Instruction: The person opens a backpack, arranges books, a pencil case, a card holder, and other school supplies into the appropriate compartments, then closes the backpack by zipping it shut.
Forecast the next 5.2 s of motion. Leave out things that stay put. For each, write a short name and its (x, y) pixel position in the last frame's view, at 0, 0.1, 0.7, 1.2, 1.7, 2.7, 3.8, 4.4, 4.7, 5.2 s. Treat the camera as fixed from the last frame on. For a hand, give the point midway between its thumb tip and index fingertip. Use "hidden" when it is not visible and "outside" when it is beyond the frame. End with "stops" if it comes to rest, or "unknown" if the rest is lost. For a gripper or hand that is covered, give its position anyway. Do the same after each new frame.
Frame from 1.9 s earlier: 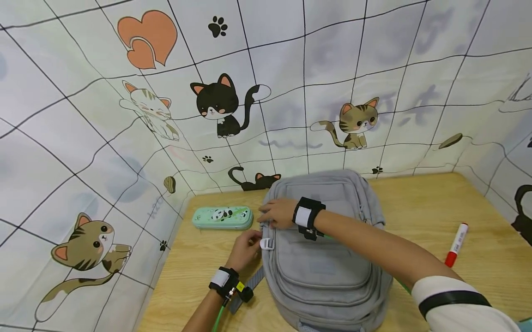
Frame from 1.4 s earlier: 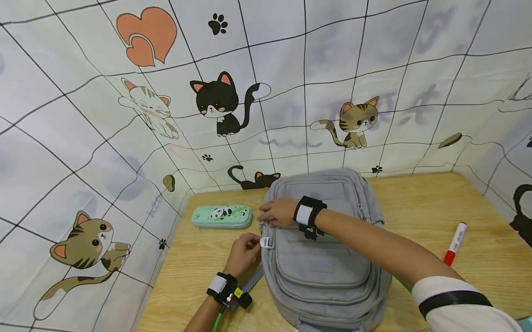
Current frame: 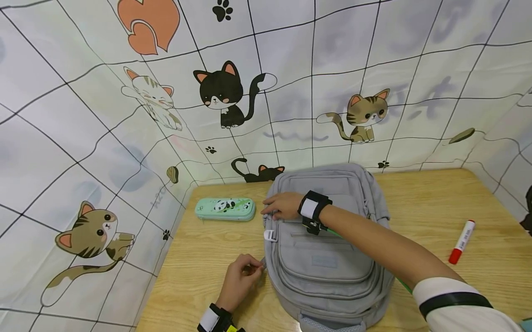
left hand: (268, 269) (267, 271) (275, 291) (287, 305) (293, 307) (292, 290) (291, 300) (318, 313) (336, 317) (334, 318)

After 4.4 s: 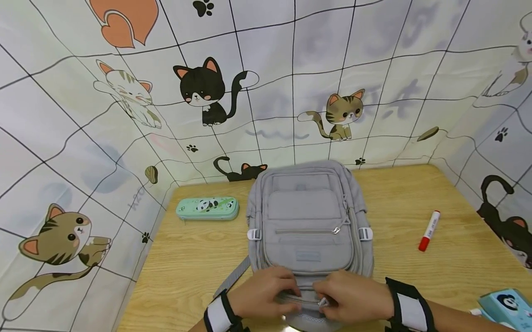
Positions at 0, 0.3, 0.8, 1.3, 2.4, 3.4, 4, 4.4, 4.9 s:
left hand: (303, 305) (319, 307) (317, 308) (317, 308) (347, 306) (347, 308) (347, 309) (328, 246) (317, 217)
right hand: (328, 310) (328, 306) (356, 300) (372, 291) (379, 258) (373, 222) (372, 216) (363, 189) (343, 195)

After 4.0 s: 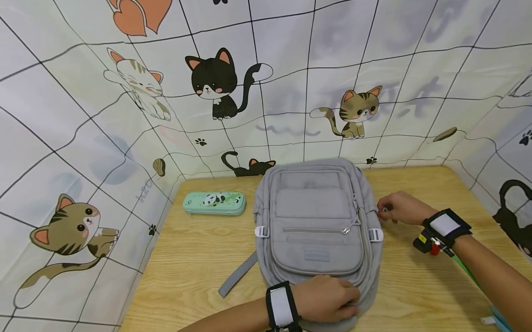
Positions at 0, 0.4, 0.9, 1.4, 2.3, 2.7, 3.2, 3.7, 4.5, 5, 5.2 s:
left hand: (356, 311) (338, 247) (326, 216) (326, 216) (328, 215) (366, 214) (363, 213) (360, 214) (360, 214) (364, 224) (371, 260)
right hand: (383, 218) (376, 190) (354, 195) (359, 199) (370, 201) (368, 195) (371, 195) (377, 221) (377, 260) (379, 260) (378, 231)

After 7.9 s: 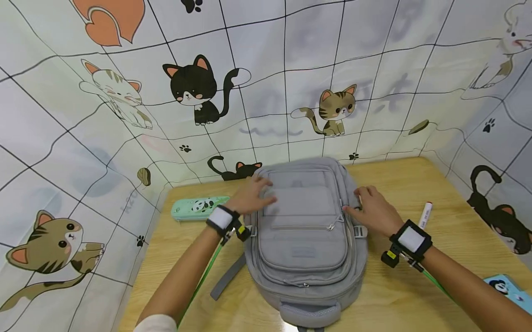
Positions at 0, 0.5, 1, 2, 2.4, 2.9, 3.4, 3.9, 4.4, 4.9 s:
gray backpack: (307, 240) (308, 238) (314, 244) (317, 239) (309, 230) (300, 231) (298, 234) (294, 236) stops
right hand: (351, 204) (340, 202) (327, 195) (363, 230) (350, 204) (327, 186) (361, 208) (363, 222) (373, 231) (378, 246)

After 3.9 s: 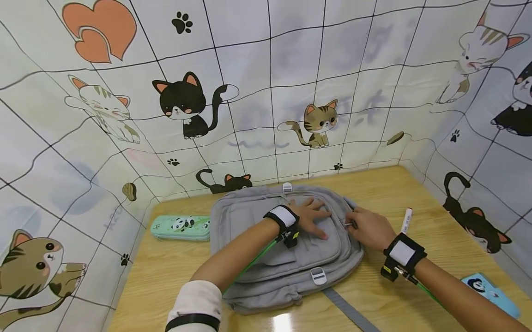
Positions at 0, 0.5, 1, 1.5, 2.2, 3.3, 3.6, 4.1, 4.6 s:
right hand: (350, 228) (359, 237) (364, 251) (360, 256) (340, 271) (313, 269) (311, 276) (340, 252) (333, 254)

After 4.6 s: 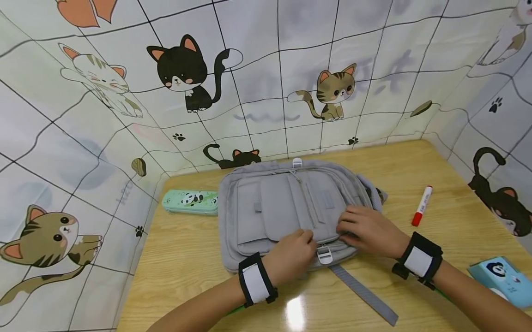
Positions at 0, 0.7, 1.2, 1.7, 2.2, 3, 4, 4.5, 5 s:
gray backpack: (297, 218) (297, 219) (298, 220) (297, 220) (297, 220) (310, 218) (303, 232) stops
left hand: (315, 252) (299, 252) (283, 256) (279, 255) (271, 263) (252, 231) (256, 226) (311, 268) (310, 261)
right hand: (343, 236) (343, 227) (342, 229) (341, 223) (328, 174) (364, 207) (357, 224) (472, 253) unknown

